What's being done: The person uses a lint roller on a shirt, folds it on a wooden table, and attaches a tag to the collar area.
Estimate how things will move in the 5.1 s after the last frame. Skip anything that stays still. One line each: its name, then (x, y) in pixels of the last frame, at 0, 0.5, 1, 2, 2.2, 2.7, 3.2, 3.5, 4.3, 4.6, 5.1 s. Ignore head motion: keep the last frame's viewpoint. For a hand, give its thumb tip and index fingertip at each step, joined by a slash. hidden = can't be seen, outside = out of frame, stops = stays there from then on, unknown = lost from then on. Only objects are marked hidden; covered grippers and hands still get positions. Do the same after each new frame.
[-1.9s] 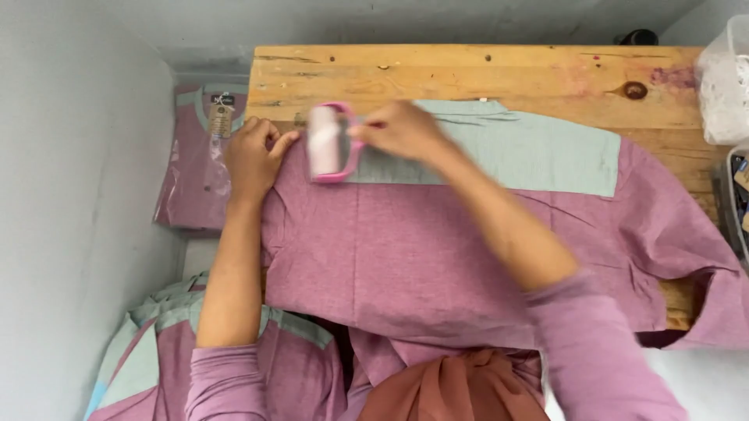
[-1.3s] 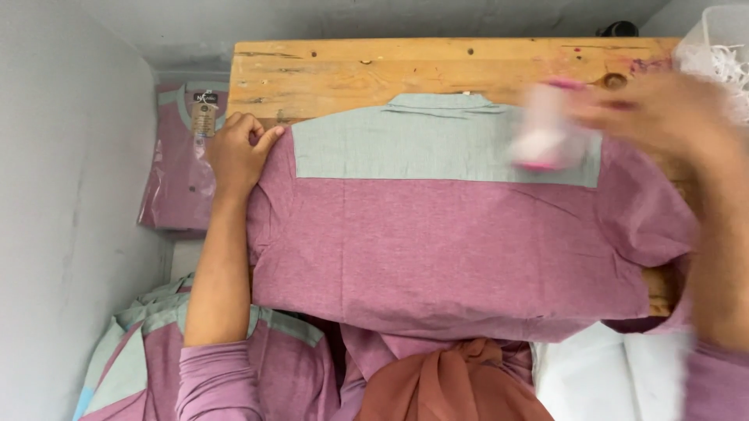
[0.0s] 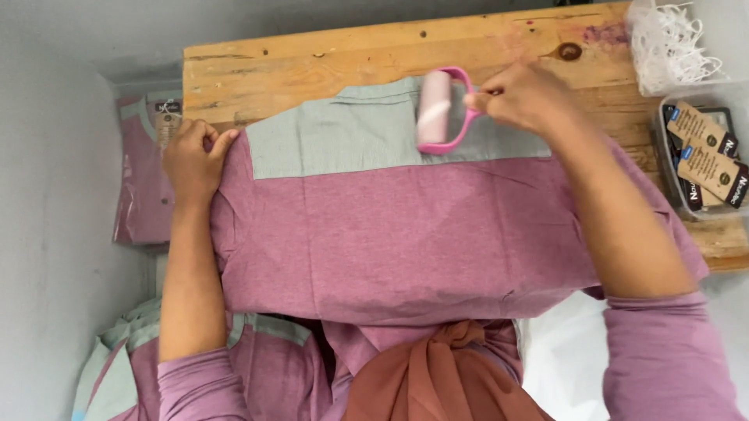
pink lint roller: (452, 109) (540, 103) (365, 146) (586, 207) (559, 198) (247, 212) (395, 272) (228, 283) (289, 181) (306, 188) (328, 141)
left hand: (235, 130)/(213, 145) (227, 125)/(207, 144) (230, 130)/(209, 144) (232, 128)/(208, 144) (225, 127)/(212, 138) (230, 135)/(213, 142) (236, 147)/(212, 146) (239, 147)/(215, 146) (216, 119)/(222, 119) (230, 120)/(224, 136) (240, 122)/(223, 139)
right hand: (464, 101)/(478, 121) (559, 95)/(568, 92) (383, 141)/(386, 149) (610, 203)/(607, 209) (593, 239)/(591, 188) (283, 224)/(264, 215) (437, 290)/(415, 277) (270, 288)/(251, 284) (315, 202)/(304, 186) (330, 209)/(319, 191) (344, 154)/(340, 143)

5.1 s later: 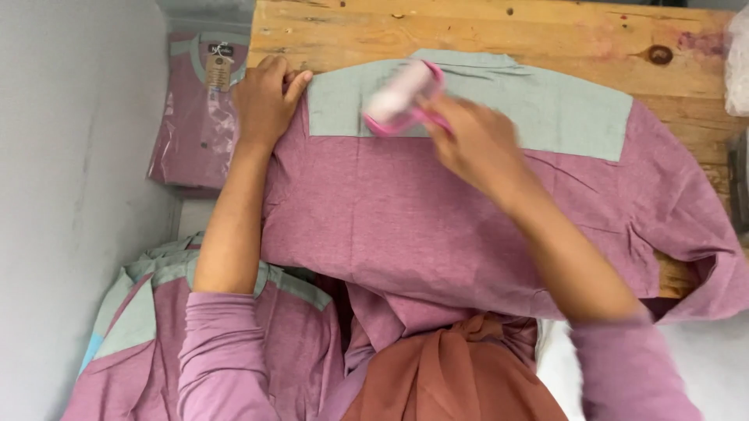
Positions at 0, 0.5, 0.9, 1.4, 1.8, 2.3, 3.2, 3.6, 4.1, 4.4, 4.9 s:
pink lint roller: (408, 102) (540, 143) (527, 195) (569, 219) (545, 96) (630, 287) (641, 272) (580, 91) (402, 94) (636, 154) (332, 225)
right hand: (424, 118)/(418, 107) (573, 167)/(566, 144) (568, 221)/(550, 204) (612, 241)/(593, 224) (571, 140)/(567, 101) (661, 344)/(656, 295) (667, 322)/(666, 278) (594, 109)/(584, 97) (430, 102)/(417, 89) (684, 168)/(668, 144) (361, 236)/(340, 223)

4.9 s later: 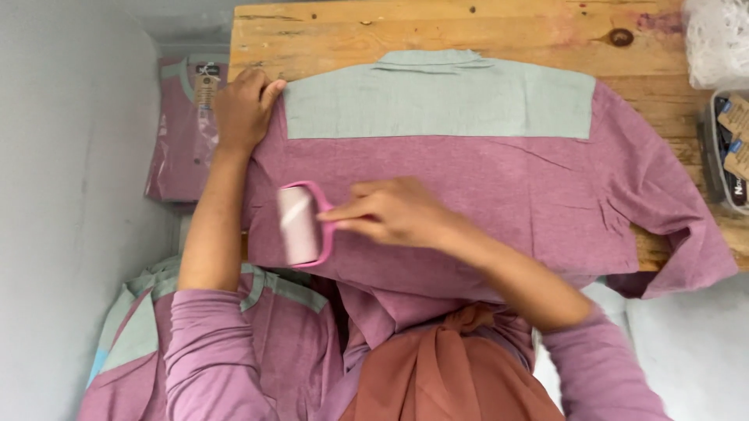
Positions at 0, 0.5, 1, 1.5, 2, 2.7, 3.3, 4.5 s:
pink lint roller: (311, 222) (657, 207) (390, 87) (599, 222) (541, 80) (491, 99) (601, 248) (493, 131)
left hand: (286, 81)/(268, 93) (286, 79)/(266, 94) (288, 86)/(263, 94) (288, 84)/(261, 96) (290, 85)/(263, 97) (289, 84)/(265, 94) (288, 83)/(263, 94) (275, 69)/(263, 87)
right hand: (339, 231)/(319, 220) (718, 214)/(688, 198) (417, 94)/(402, 83) (636, 272)/(622, 226) (555, 110)/(545, 87) (498, 132)/(495, 105) (635, 296)/(625, 261) (535, 145)/(525, 128)

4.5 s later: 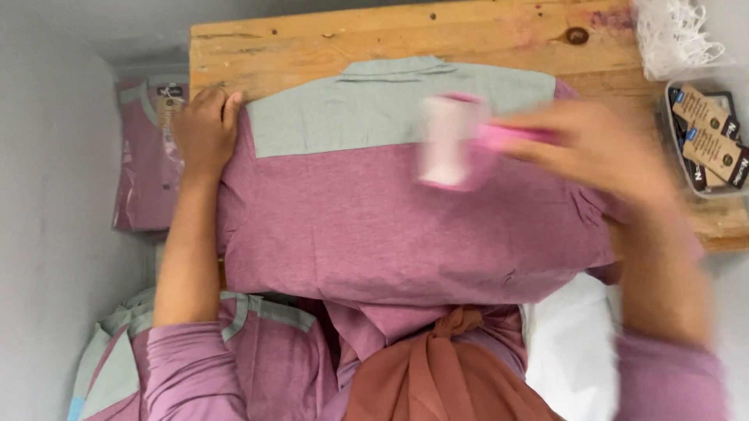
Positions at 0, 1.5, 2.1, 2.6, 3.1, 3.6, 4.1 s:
pink lint roller: (463, 140) (641, 227) (492, 51) (599, 234) (496, 48) (677, 220) hidden
left hand: (239, 93)/(228, 111) (242, 99)/(219, 118) (243, 99)/(221, 118) (241, 98)/(219, 117) (244, 99)/(221, 118) (226, 103)/(212, 112) (160, 317)/(176, 315)
right hand: (505, 152)/(494, 134) (680, 259)/(672, 224) (510, 83)/(503, 59) (626, 283)/(612, 239) (513, 77)/(505, 53) (688, 273)/(711, 235) unknown

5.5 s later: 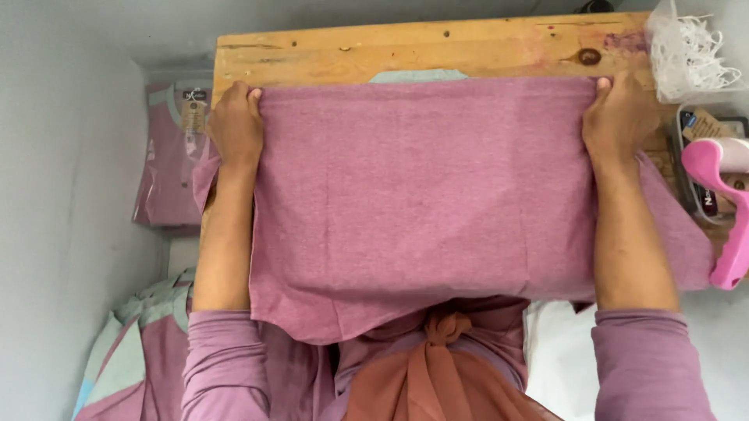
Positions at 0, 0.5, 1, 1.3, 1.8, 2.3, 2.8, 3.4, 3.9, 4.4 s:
pink lint roller: (726, 187) (726, 187) (649, 145) (348, 145) (303, 121) (295, 112) (359, 164) (329, 82) (535, 145) (409, 90)
mauve shirt with grey-green yoke: (424, 193) (430, 195) (437, 191) (439, 191) (441, 189) (437, 189) stops
left hand: (255, 90)/(250, 104) (253, 89)/(251, 94) (249, 83)/(243, 93) (234, 82)/(241, 93) (258, 89)/(239, 84) (206, 86)/(216, 80) (261, 89)/(239, 81) (257, 92)/(246, 85) stops
right hand: (606, 80)/(610, 89) (669, 119)/(668, 113) (626, 192)/(634, 176) (392, 173)/(376, 151) (343, 149)/(333, 127) (327, 129)/(317, 116) (401, 196)/(389, 173) (361, 105)/(355, 81) (578, 163)/(559, 143) (446, 111)/(434, 95)

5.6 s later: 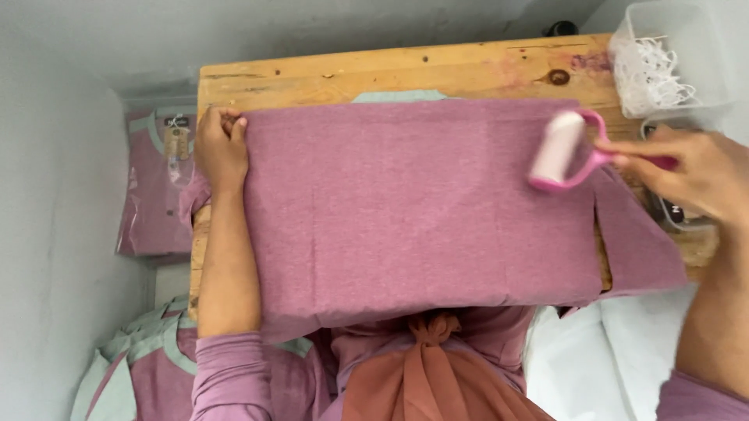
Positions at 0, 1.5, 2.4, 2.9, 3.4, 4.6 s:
pink lint roller: (576, 152) (628, 172) (561, 188) (414, 180) (488, 118) (361, 225)
right hand: (614, 165)/(595, 146) (664, 181)/(639, 161) (600, 199)/(580, 176) (450, 188)/(432, 178) (535, 133)/(510, 114) (396, 227)/(376, 223)

